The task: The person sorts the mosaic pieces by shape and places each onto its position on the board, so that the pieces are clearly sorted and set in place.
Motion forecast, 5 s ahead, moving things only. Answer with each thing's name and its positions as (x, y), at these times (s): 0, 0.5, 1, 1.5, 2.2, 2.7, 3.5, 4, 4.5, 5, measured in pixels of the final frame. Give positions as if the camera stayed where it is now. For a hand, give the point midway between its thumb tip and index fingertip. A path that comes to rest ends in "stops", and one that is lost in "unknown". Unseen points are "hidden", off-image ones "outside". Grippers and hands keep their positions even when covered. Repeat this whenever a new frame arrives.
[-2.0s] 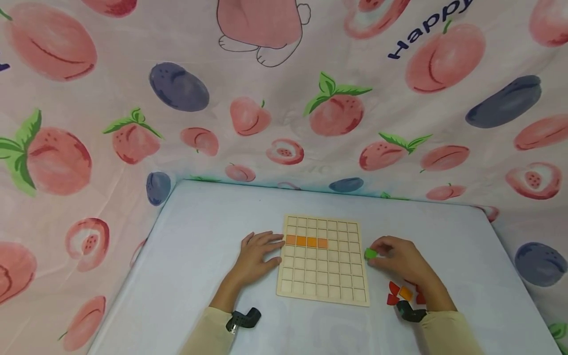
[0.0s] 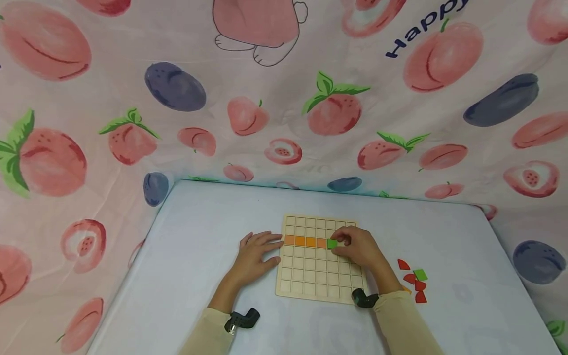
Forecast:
green square tile: (420, 275) (420, 275) (420, 275) (420, 275) (420, 275) (420, 275) (420, 274) (419, 273) (417, 271) (405, 263)
right hand: (333, 244) (333, 244) (334, 241) (335, 242) (356, 241) (390, 255) (416, 269) (419, 271) (417, 271) (404, 260)

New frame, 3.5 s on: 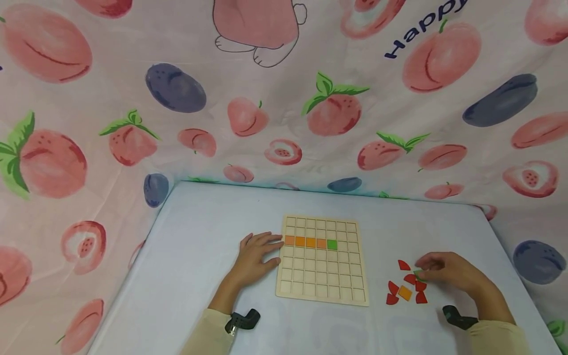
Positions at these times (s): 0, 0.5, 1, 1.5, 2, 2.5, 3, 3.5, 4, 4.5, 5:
green square tile: (420, 274) (419, 274) (417, 271) (405, 263) (382, 254) (360, 246) (346, 242) (344, 243) stops
red quarter-circle tile: (404, 265) (404, 265) (404, 265) (396, 264) (389, 263) stops
right hand: (416, 269) (419, 271) (417, 271) (404, 261) (383, 250) (363, 244) (349, 239) stops

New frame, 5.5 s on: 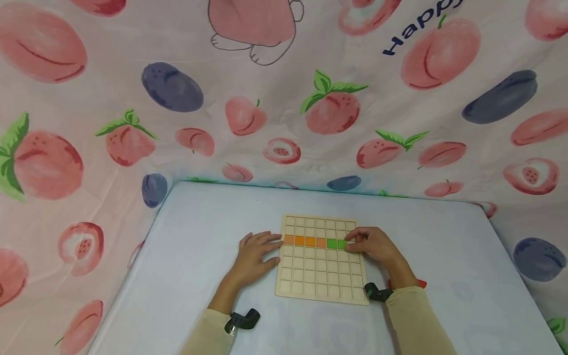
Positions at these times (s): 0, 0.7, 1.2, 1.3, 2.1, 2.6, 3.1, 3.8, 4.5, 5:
orange square tile: (405, 291) (405, 291) (405, 291) (405, 291) (404, 292) (396, 277) (397, 272) (384, 254) (362, 245) (353, 244)
right hand: (347, 243) (347, 243) (360, 246) (366, 248) (398, 280) (395, 273) (397, 271) (385, 250) (365, 242) (356, 240)

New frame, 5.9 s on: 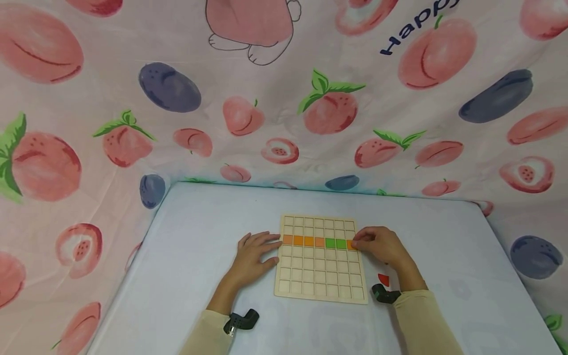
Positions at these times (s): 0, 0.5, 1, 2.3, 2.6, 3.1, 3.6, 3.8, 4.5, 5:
red quarter-circle tile: hidden hidden hidden (388, 259) (387, 260) (368, 248) (344, 242) (338, 242) (314, 246) (298, 246)
right hand: (354, 242) (355, 244) (356, 244) (389, 260) (388, 262) (367, 251) (343, 245) (337, 246) (317, 244) (301, 243)

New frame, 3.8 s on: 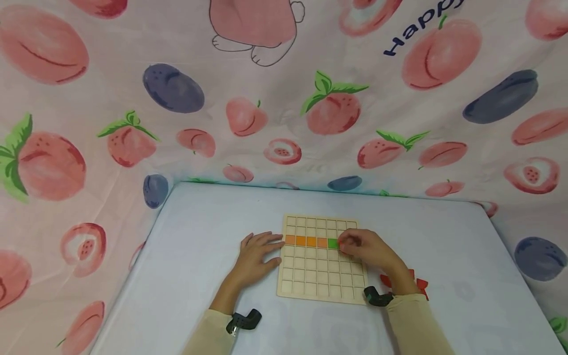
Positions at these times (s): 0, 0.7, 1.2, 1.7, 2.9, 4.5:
red quarter-circle tile: (341, 243) (317, 247) (300, 246) (294, 248) (290, 251) (290, 251)
right hand: (340, 246) (319, 244) (304, 243) (299, 246) (294, 247) (295, 250)

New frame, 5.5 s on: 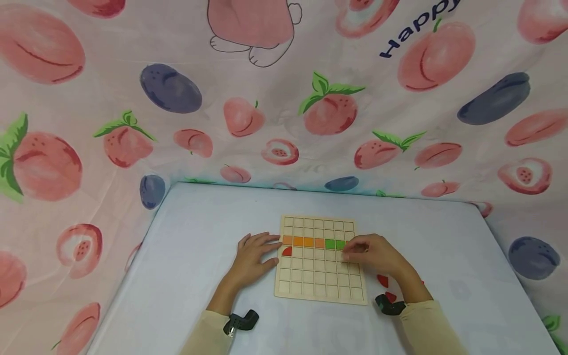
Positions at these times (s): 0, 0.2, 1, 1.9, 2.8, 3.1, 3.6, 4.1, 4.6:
red quarter-circle tile: (382, 281) (382, 281) (379, 275) (377, 268) (368, 258) (353, 254) (328, 251) (311, 249) (300, 250)
right hand: (344, 255) (358, 257) (377, 272) (376, 267) (369, 260) (353, 256) (328, 253) (311, 252) (302, 252)

